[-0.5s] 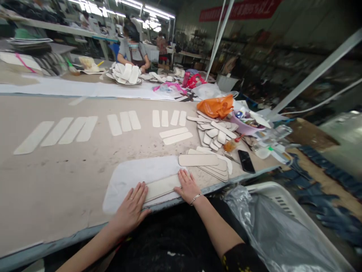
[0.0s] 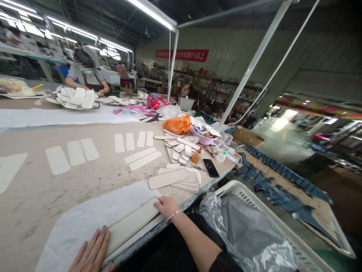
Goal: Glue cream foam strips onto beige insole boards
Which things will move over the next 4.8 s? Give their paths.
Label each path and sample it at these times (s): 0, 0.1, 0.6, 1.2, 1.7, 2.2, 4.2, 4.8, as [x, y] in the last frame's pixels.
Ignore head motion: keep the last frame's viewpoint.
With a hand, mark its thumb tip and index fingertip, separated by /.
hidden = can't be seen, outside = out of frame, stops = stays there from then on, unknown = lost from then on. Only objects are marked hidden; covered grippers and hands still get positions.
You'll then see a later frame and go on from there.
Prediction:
cream foam strip: [133, 224] [131, 226] [185, 143] stops
beige insole board: [135, 227] [132, 229] [183, 144] [183, 144] hidden hidden hidden hidden
beige insole board: [169, 178] [169, 178] [169, 178] [168, 179] [122, 229] [111, 252] [123, 246] [123, 246]
left hand: [111, 264]/[111, 237] [108, 264]/[109, 238] [101, 262]/[101, 238] [97, 263]/[100, 243] [90, 271]/[95, 264] outside outside [83, 262]/[77, 270]
right hand: [154, 205]/[157, 207] [157, 201]/[160, 206] [172, 186]/[170, 173] [166, 185]/[164, 178] [130, 227]/[122, 227] [122, 240]/[118, 239] [155, 214]/[154, 216] [156, 213]/[157, 215]

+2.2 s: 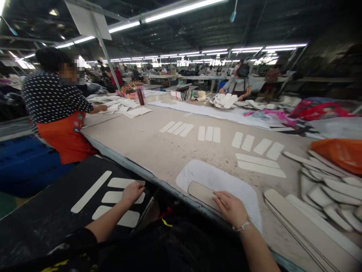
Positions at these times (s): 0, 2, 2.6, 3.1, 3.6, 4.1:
beige insole board: [208, 196] [215, 201] [215, 201] [216, 200] [215, 198] [213, 198]
cream foam strip: [124, 183] [219, 198] [220, 197] [218, 196] stops
left hand: [145, 187]/[143, 189] [192, 183]/[187, 182] [194, 185]/[190, 186] [192, 186]/[188, 184] [189, 192]/[192, 192] [189, 184]/[188, 181]
right hand: [216, 198]/[212, 195] [246, 216]/[243, 217] [247, 218]/[246, 221] stops

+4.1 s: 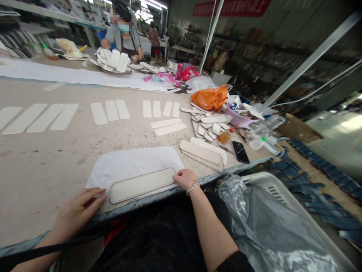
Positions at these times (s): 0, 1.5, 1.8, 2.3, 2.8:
left hand: [105, 198]/[106, 192] [113, 193]/[114, 191] [112, 192]/[114, 190] [108, 206]/[116, 197] [110, 207]/[118, 198]
right hand: [175, 177]/[176, 180] [176, 177]/[176, 180] [175, 177]/[176, 181] [176, 177]/[176, 180] [181, 168]/[181, 165]

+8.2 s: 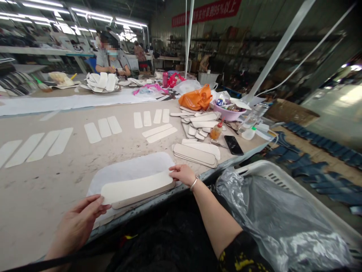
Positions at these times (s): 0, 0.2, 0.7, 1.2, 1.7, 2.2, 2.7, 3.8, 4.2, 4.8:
cream foam strip: [137, 187] [142, 190] [145, 189] [144, 190] [143, 190] [142, 191] stops
left hand: [101, 197]/[98, 197] [113, 199]/[112, 201] [115, 199]/[114, 204] [117, 203]/[110, 204] [115, 214]/[120, 208] [114, 216]/[120, 209] [115, 216]/[120, 209] [116, 215]/[120, 209] [116, 216]/[119, 210] [104, 206]/[108, 195]
right hand: [169, 174]/[167, 170] [173, 178]/[172, 176] [173, 179]/[173, 178] [174, 179]/[173, 178] [174, 180]/[173, 178] [174, 180]/[173, 178] [174, 179]/[173, 178] [177, 172]/[176, 168] [122, 218]/[126, 194] [156, 194]/[163, 175]

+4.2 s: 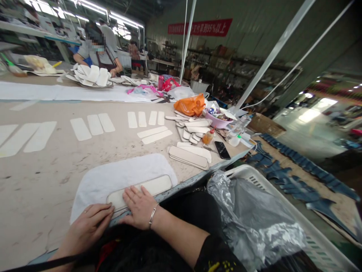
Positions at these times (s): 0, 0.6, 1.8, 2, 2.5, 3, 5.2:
beige insole board: [143, 194] [140, 195] [144, 193] [143, 195] [195, 127] stops
cream foam strip: [142, 191] [140, 192] [142, 190] [142, 192] [196, 125] stops
beige insole board: [188, 156] [188, 156] [188, 156] [188, 156] [184, 155] [180, 155] [153, 190]
left hand: [110, 218]/[114, 211] [101, 206]/[103, 195] [121, 213]/[122, 193] [120, 212]/[119, 191] [119, 213]/[119, 190] [53, 224]/[62, 213] [110, 173]/[102, 169]
right hand: [120, 219]/[123, 193] [153, 194]/[160, 176] [164, 177]/[165, 176] [168, 169]/[169, 170] [185, 162]/[188, 153] [184, 159]/[183, 160] [165, 167]/[162, 171]

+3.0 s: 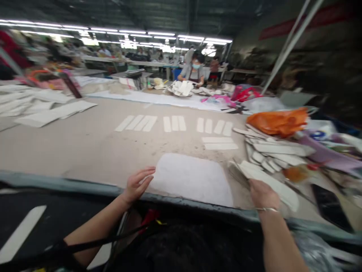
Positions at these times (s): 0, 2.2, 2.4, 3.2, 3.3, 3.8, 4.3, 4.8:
beige insole board: [246, 175] [215, 195] [215, 195] [215, 195] [215, 195] [211, 192] stops
cream foam strip: hidden [203, 167] [200, 169] [198, 185] stops
left hand: [149, 177]/[152, 173] [191, 162]/[186, 156] [186, 164]/[179, 159] [179, 178]/[174, 176] [179, 178]/[174, 176] [178, 180]/[173, 179] [176, 187]/[177, 186] [174, 189]/[176, 187]
right hand: [250, 183]/[247, 182] [227, 180]/[222, 182] [228, 182]/[226, 186] [226, 199]/[226, 203] stops

